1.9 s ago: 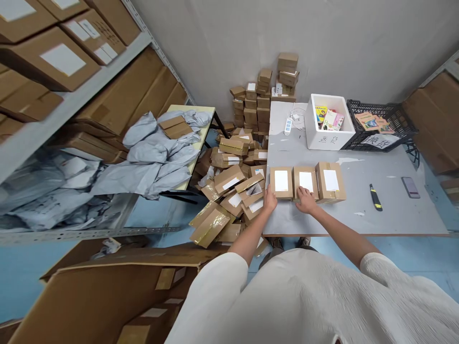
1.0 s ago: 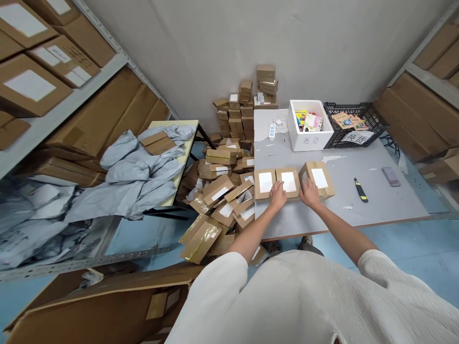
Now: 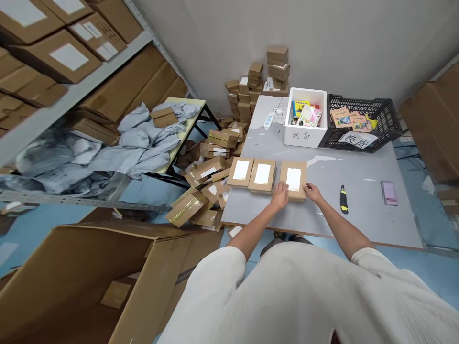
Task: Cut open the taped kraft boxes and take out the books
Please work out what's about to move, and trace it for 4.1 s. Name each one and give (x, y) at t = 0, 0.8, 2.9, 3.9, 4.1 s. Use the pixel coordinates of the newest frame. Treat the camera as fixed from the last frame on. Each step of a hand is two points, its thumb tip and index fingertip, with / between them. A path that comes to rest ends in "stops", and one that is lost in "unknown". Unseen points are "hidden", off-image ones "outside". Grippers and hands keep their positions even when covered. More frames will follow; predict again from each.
taped kraft box with white labels: (293, 179) (321, 183) (324, 186) stops
left hand: (287, 195)/(290, 187) (312, 197)/(316, 192) (315, 186)/(304, 170) (311, 187)/(304, 173) (311, 185)/(304, 173)
right hand: (303, 186)/(302, 184) (333, 190)/(330, 189) unknown

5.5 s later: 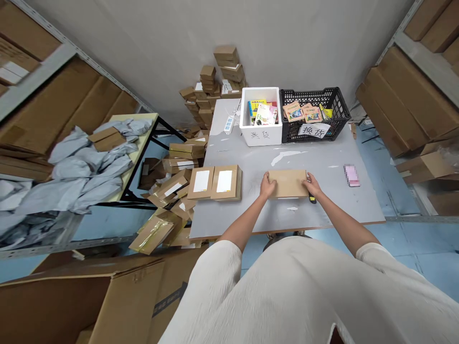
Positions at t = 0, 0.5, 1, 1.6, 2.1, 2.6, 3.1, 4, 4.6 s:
taped kraft box with white labels: (289, 183) (290, 175) (290, 181) (276, 177) (273, 175) (293, 174) (277, 172) (285, 179) (285, 179)
black and yellow utility knife: (312, 197) (312, 197) (312, 197) (312, 197) (312, 197) (312, 197) (312, 197) (312, 197) (313, 187)
left hand: (275, 181)/(270, 171) (273, 174)/(268, 169) (286, 188)/(290, 181) (294, 181)/(295, 174) (264, 179)/(267, 173) (283, 179)/(287, 173) (287, 177)/(281, 170) (268, 184)/(267, 177) (272, 186)/(271, 178)
right hand: (302, 180)/(305, 172) (308, 172)/(310, 169) (305, 183)/(306, 180) (298, 175)/(294, 174) (283, 178)/(286, 173) (305, 175)/(308, 167) (295, 172)/(292, 170) (309, 183)/(308, 180) (306, 196)/(312, 192)

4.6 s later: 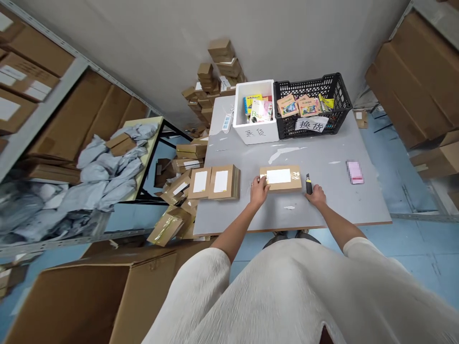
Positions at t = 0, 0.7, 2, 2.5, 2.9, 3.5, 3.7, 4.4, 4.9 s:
black and yellow utility knife: (309, 186) (323, 177) (264, 184) (274, 182) (284, 180) (320, 177) (328, 175) (324, 181) (309, 183)
left hand: (267, 185)/(266, 177) (276, 184)/(274, 176) (274, 189)/(280, 182) (276, 188)/(280, 180) (277, 187)/(279, 179) (277, 186)/(278, 179) (277, 185)/(279, 180) (290, 189)/(294, 179) (283, 191)/(287, 180)
right hand: (305, 194)/(312, 190) (327, 178)/(323, 182) (286, 177)/(286, 176) (293, 175)/(293, 176) (299, 174)/(299, 175) (329, 172)/(327, 173) (333, 173)/(332, 173) (327, 178)/(322, 176) (313, 181)/(310, 181)

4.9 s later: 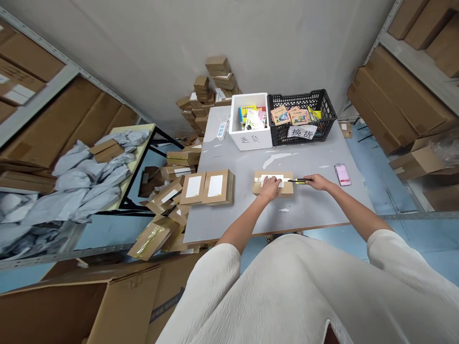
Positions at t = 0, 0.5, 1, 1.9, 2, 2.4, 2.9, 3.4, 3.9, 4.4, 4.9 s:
black and yellow utility knife: (302, 181) (306, 188) (305, 190) (307, 186) (307, 187) (306, 187) (303, 187) (306, 184) (302, 177) (282, 175) (288, 184)
left hand: (278, 194)/(281, 183) (278, 195)/(281, 183) (278, 195)/(282, 183) (283, 183)/(285, 174) (283, 183)/(285, 174) (283, 180)/(285, 171) (282, 182)/(285, 172) (281, 182)/(284, 173) (282, 186)/(279, 176) (273, 192)/(270, 186) (266, 187)/(268, 183)
right hand: (305, 183)/(302, 184) (306, 191)/(305, 192) (304, 192)/(302, 192) (308, 187)/(305, 186) (307, 190)/(303, 185) (306, 191)/(302, 184) (305, 190)/(302, 183) (308, 187)/(305, 181) (303, 181)/(302, 175) (284, 180)/(282, 175) (287, 188)/(287, 186)

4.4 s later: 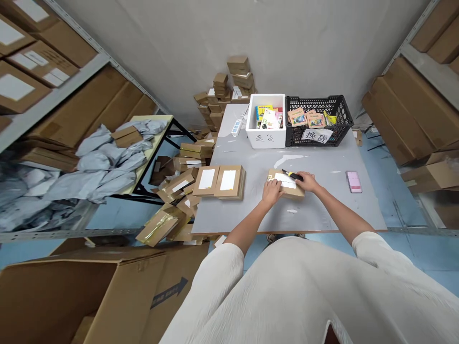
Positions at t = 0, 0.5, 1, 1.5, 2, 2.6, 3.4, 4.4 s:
black and yellow utility knife: (294, 176) (300, 185) (303, 172) (305, 179) (311, 182) (311, 183) (315, 192) (315, 189)
left hand: (284, 192)/(281, 185) (277, 186)/(280, 183) (297, 196)/(295, 181) (282, 195)/(292, 181) (294, 195)/(296, 186) (293, 196)/(296, 186) (293, 197)/(296, 186) (290, 182)/(296, 177)
right hand: (296, 180)/(294, 176) (299, 189)/(299, 187) (302, 175)/(303, 175) (303, 181)/(304, 183) (312, 184)/(312, 186) (312, 184)/(310, 184) (313, 194)/(316, 196) (315, 191)/(311, 188)

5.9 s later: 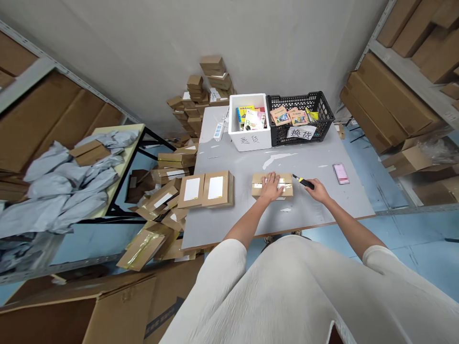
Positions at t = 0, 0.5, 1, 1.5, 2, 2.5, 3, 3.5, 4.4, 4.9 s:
taped kraft box with white labels: (273, 185) (273, 185) (283, 188) (280, 178) (281, 179) (285, 189) (283, 179) stops
black and yellow utility knife: (305, 183) (293, 186) (304, 177) (300, 183) (303, 183) (306, 175) (299, 172) (280, 176) stops
left hand: (283, 186)/(281, 176) (266, 196)/(260, 182) (270, 184)/(266, 175) (272, 192)/(263, 178) (272, 192)/(263, 179) (272, 186)/(265, 180) (269, 186)/(271, 182) stops
right hand: (306, 187)/(305, 181) (291, 190)/(291, 185) (301, 181)/(302, 178) (300, 187)/(300, 186) (300, 186)/(301, 185) (304, 179)/(306, 178) (301, 175)/(299, 174) (282, 180)/(280, 177) stops

